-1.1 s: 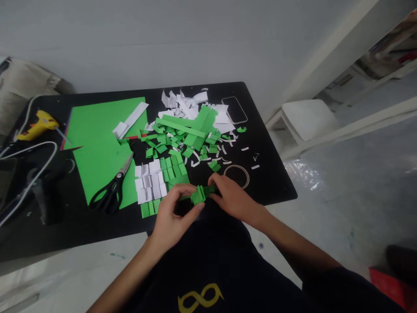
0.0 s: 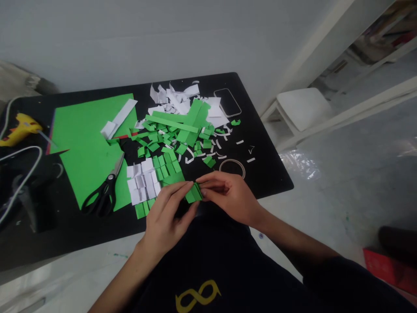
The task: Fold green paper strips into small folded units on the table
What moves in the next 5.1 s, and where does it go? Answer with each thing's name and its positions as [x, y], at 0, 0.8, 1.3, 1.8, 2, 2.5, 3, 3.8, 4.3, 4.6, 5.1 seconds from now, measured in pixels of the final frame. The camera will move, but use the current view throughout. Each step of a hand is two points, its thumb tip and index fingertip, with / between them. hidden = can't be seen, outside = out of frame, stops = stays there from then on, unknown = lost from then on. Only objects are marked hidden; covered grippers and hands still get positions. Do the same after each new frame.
left hand: [193, 200]/[195, 184] [192, 199]/[196, 184] [192, 199]/[195, 183] [192, 199]/[195, 184] [193, 199]/[196, 184] [193, 199]/[196, 185] [194, 202]/[193, 184] [189, 195]/[188, 195] [192, 196]/[192, 197] [190, 194]/[190, 199] [190, 193]/[192, 195]
right hand: [199, 192]/[194, 183] [199, 192]/[191, 183] [199, 192]/[191, 183] [198, 192]/[191, 184] [198, 192]/[192, 183] [198, 192]/[192, 185] [189, 200]/[192, 190] [189, 203]/[191, 191] [189, 205]/[191, 189] [189, 205]/[192, 190] [186, 203]/[195, 201]

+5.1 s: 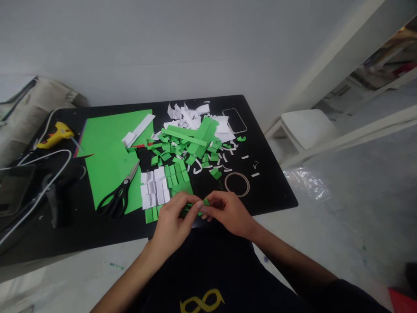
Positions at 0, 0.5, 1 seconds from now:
folded green paper strip: [198, 206] [197, 204] [190, 203]
left hand: [198, 202]/[199, 204] [193, 203]/[191, 203] [185, 204]/[182, 197]
right hand: [195, 211]/[201, 210] [196, 205]/[203, 207] [191, 205]/[195, 198]

